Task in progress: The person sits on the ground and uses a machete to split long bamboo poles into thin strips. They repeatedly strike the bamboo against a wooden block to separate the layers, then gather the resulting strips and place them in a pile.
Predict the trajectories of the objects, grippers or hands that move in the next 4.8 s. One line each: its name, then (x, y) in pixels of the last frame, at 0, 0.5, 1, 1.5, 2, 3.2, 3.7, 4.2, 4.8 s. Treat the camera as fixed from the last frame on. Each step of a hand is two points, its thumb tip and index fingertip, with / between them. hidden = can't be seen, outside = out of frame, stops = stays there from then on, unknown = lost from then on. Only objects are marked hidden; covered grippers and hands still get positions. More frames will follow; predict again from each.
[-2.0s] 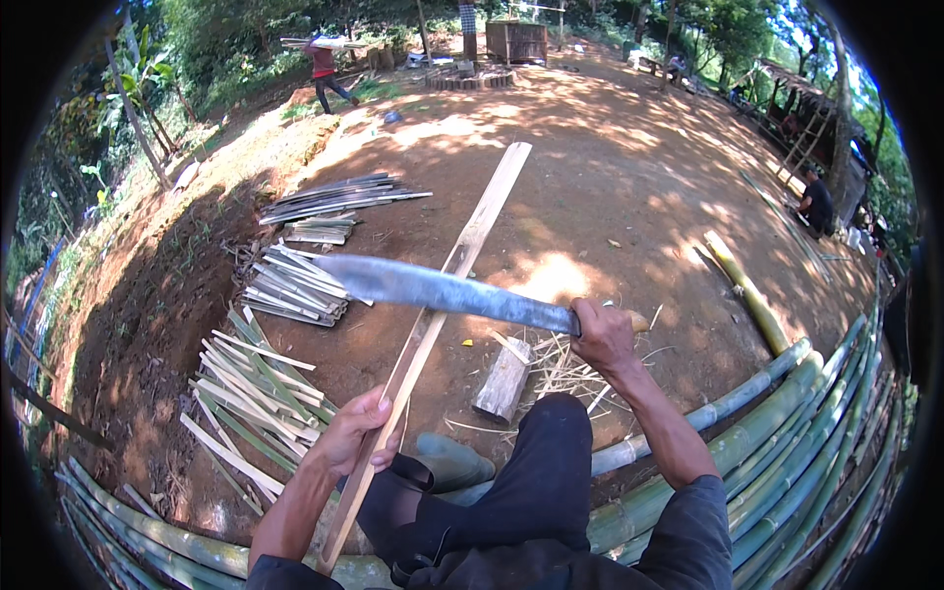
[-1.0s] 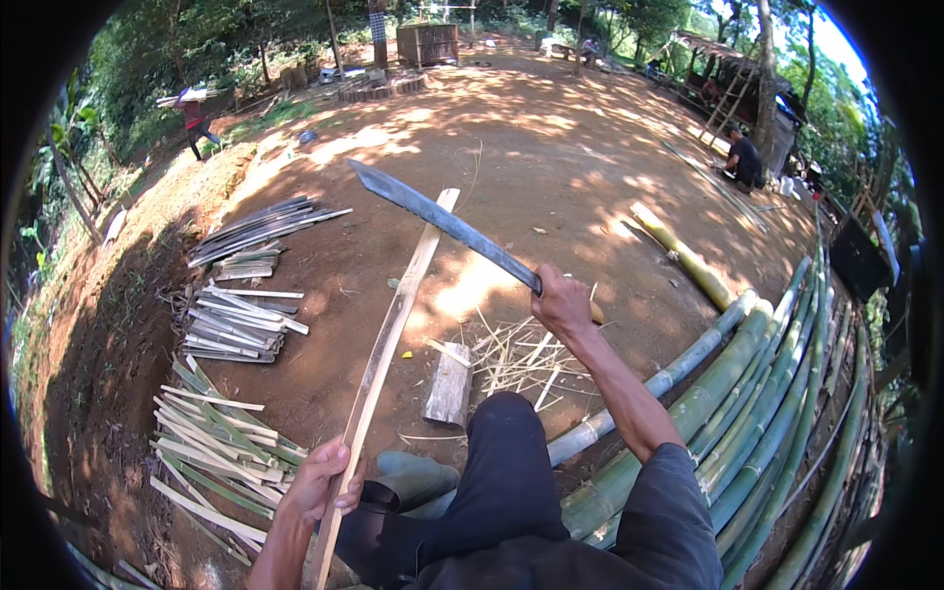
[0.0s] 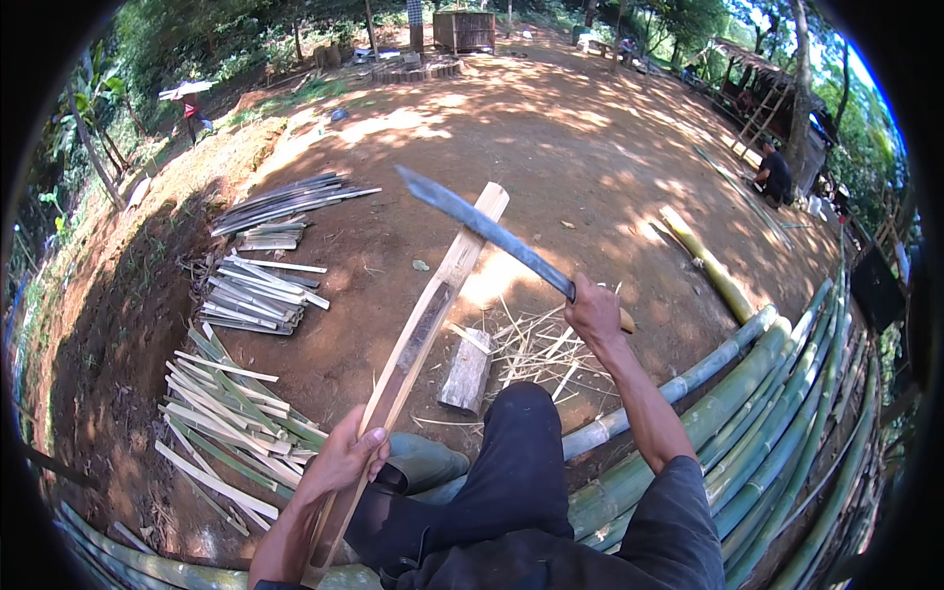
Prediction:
machete with wooden handle: (512, 245) (488, 279) (578, 222) (533, 244) (512, 255) (576, 229) (459, 271) (468, 240) (471, 243)
split bamboo slat: (406, 361) (408, 365) (407, 365) (384, 374) (370, 384) (358, 384) (353, 372) (362, 383) (371, 387)
left hand: (387, 429)/(388, 423) (385, 438)/(387, 434) (368, 439)/(368, 432) (334, 430)/(329, 390) (353, 417)/(327, 382) (376, 391)/(374, 353) (362, 388)/(359, 380) (372, 399)/(369, 385) (376, 408)/(383, 409)
right hand: (569, 300)/(572, 296) (567, 299)/(572, 297) (557, 278)/(558, 277) (493, 299)/(492, 286) (461, 323)/(459, 309) (544, 254)/(539, 263) (532, 303)/(534, 294) (533, 284)/(537, 278) (539, 287)/(542, 281)

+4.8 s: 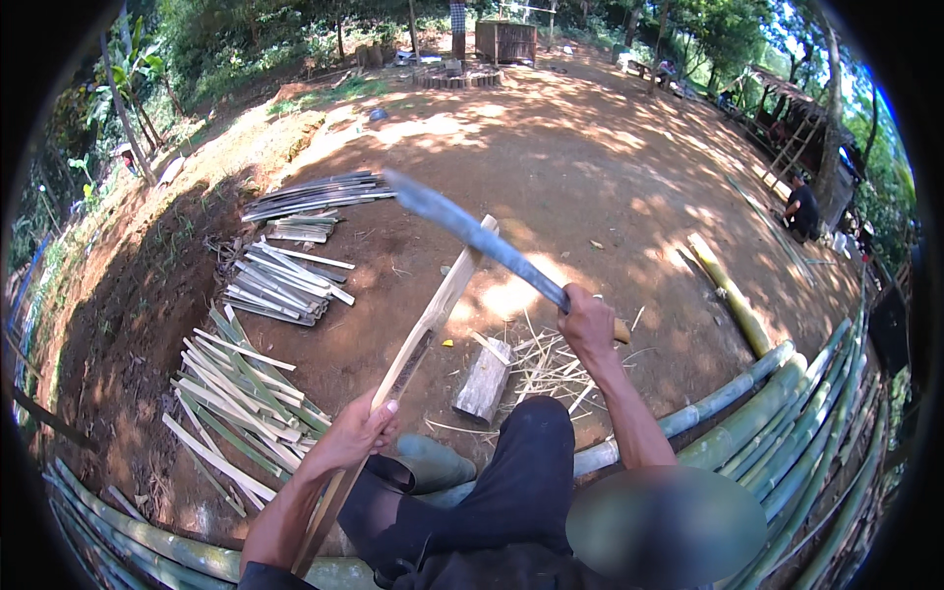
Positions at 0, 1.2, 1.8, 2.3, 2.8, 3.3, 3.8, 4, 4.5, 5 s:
machete with wooden handle: (504, 254) (480, 312) (537, 257) (502, 285) (495, 295) (486, 318) (557, 254) (480, 328) (490, 310) (521, 277)
split bamboo slat: (394, 383) (407, 380) (411, 388) (402, 386) (399, 384) (407, 373) (412, 377) (405, 378) (403, 388) (410, 388)
right hand: (567, 303)/(570, 298) (559, 334)/(562, 328) (577, 317)/(581, 312) (573, 325)/(575, 318) (570, 331)/(574, 323) (564, 345)/(569, 334) (582, 337)/(588, 330) (564, 360)/(568, 347) (565, 357)/(568, 347) (576, 345)/(579, 339)

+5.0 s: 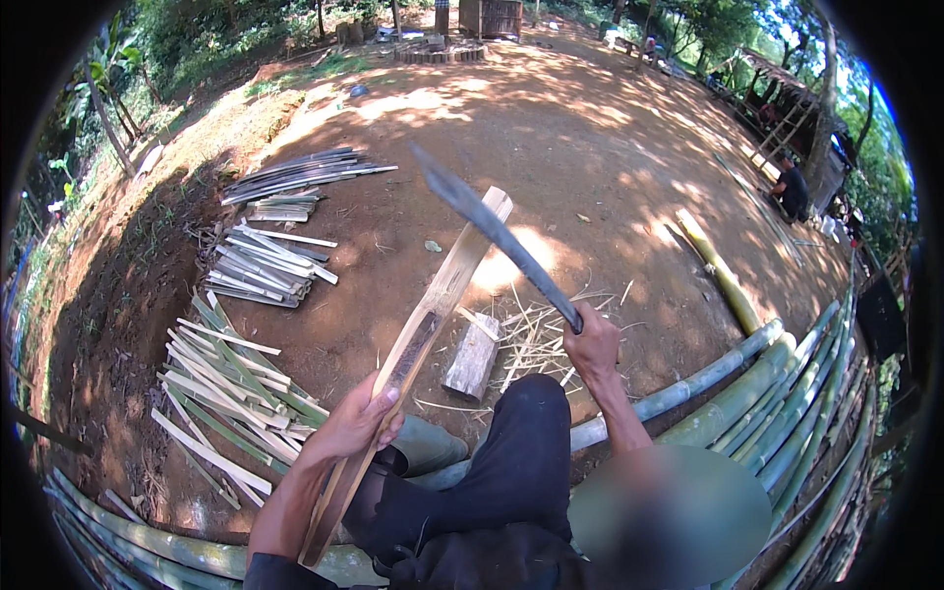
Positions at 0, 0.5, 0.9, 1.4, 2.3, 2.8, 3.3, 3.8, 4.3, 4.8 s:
machete with wooden handle: (513, 249) (479, 292) (523, 249) (504, 269) (539, 256) (523, 269) (595, 271) (575, 290) (539, 328) (525, 333)
split bamboo slat: (401, 369) (397, 378) (403, 375) (397, 379) (405, 379) (400, 384) (405, 379) (433, 356) (441, 392) (431, 403)
left hand: (398, 388)/(405, 391) (403, 390)/(407, 391) (406, 395)/(410, 389) (402, 393)/(400, 390) (402, 398)/(410, 397) (400, 396)/(409, 400) (398, 395)/(403, 403) (402, 383)/(398, 388) (413, 417)/(416, 407) (404, 426)/(410, 414)
right hand: (571, 319)/(574, 313) (558, 325)/(560, 314) (575, 314)/(579, 306) (566, 320)/(569, 312) (580, 315)/(584, 310) (578, 322)/(581, 314) (599, 321)/(601, 314) (552, 318)/(545, 318) (520, 349)/(513, 354) (505, 356)/(501, 360)

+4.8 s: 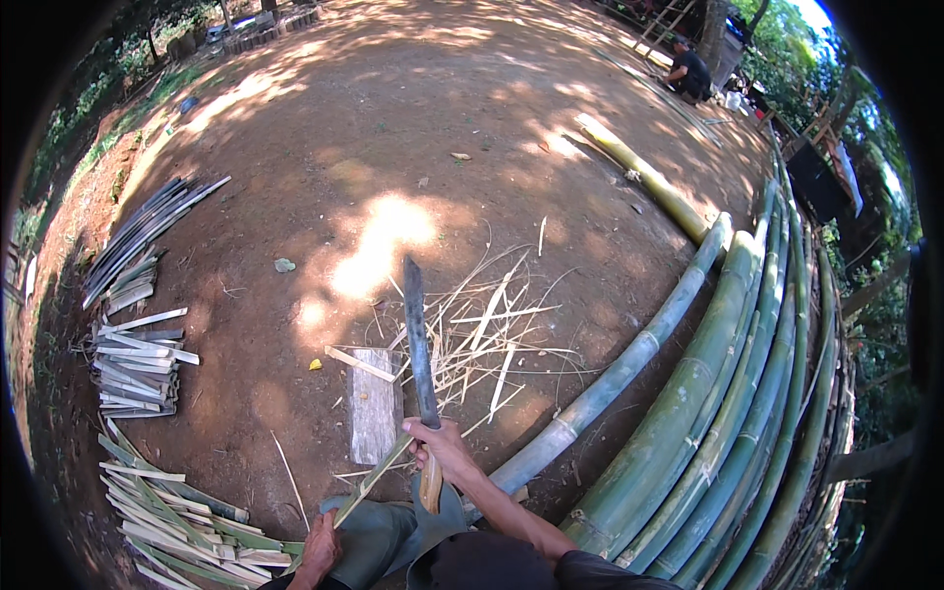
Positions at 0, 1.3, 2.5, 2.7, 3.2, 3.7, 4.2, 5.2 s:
machete with wooden handle: (422, 376) (401, 386) (387, 398) (383, 405) (374, 399) (387, 416) (389, 418) (370, 401)
split bamboo slat: (347, 509) (336, 470) (339, 471) (340, 475) stops
left hand: (334, 531)/(333, 513) (362, 447)/(358, 445) stops
right hand: (407, 425)/(404, 426) (430, 439)/(426, 435) (422, 446)/(429, 449) (418, 447)/(426, 452) (408, 443)/(418, 450) (416, 449)/(425, 456) (420, 452)/(428, 459) (410, 446)/(418, 451)

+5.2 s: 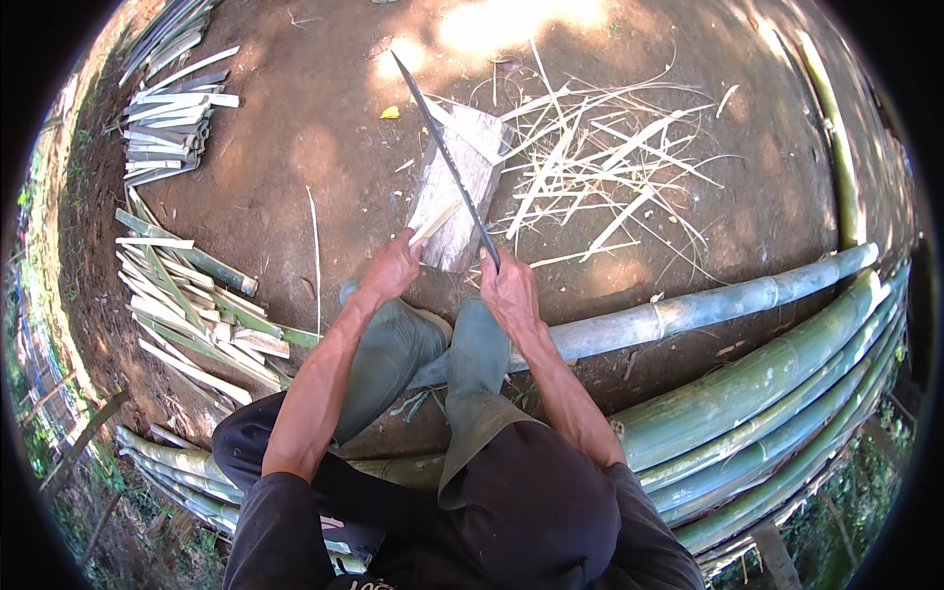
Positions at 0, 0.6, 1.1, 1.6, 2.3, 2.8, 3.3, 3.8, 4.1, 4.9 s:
machete with wooden handle: (457, 180) (472, 211) (464, 197) (463, 182) (463, 199) (466, 189) (469, 215) (462, 213) (441, 217) (445, 218)
split bamboo slat: (381, 271) (384, 272) (380, 275) (379, 275) (378, 276) (380, 274) (382, 273) (377, 294) stops
left hand: (422, 240)/(417, 238) (425, 240)/(420, 238) (423, 239)/(418, 237) (422, 241)/(417, 239) (422, 241)/(417, 239) (425, 240)/(418, 239) (424, 242)/(418, 243) (413, 266)/(400, 263) stops
right hand: (487, 258)/(493, 267) (494, 270)/(501, 278) (490, 269)/(494, 277) (488, 264)/(492, 271) (490, 271)/(494, 280) (490, 267)/(493, 276) (491, 275)/(497, 285) (491, 282)/(497, 292) (481, 284)/(490, 291) (488, 280)/(497, 286)

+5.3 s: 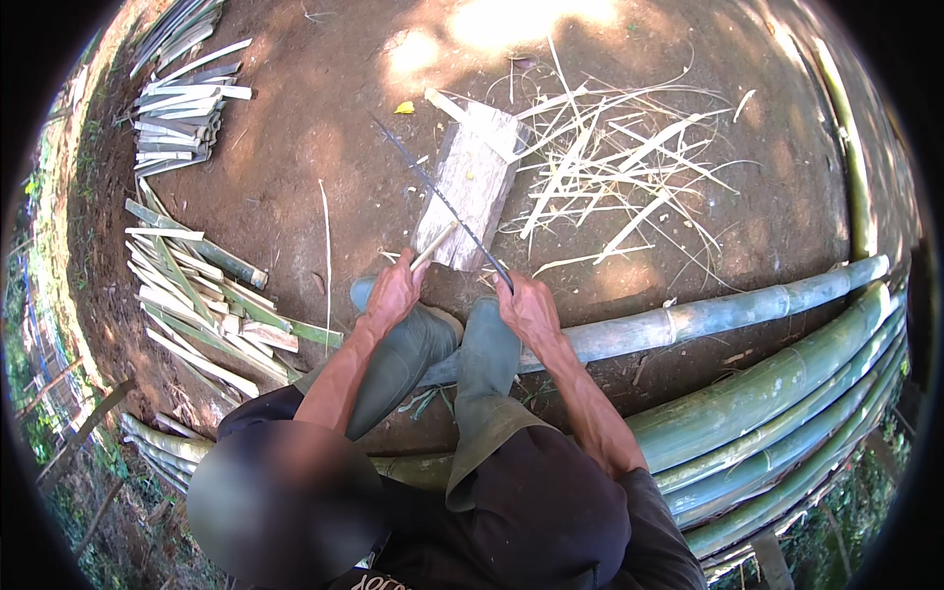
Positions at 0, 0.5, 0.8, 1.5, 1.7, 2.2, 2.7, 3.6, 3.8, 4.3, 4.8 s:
machete with wooden handle: (457, 217) (478, 239) (477, 240) (479, 238) (474, 239) (456, 208) (461, 197) (464, 219) (463, 218) (456, 205) (458, 203)
left hand: (424, 265)/(413, 262) (419, 258)/(420, 270) (420, 264)/(410, 271) (403, 276)/(395, 278) (406, 268)/(394, 284) (407, 269)/(398, 269) stops
right hand: (499, 280)/(507, 285) (498, 286)/(502, 304) (495, 286)/(495, 307) (498, 286)/(500, 304) (497, 288)/(504, 304) (486, 280)/(491, 286) (490, 273)/(495, 281) (489, 277)/(496, 286) (491, 283)/(498, 293) (485, 277)/(492, 285) (486, 277)/(493, 285)

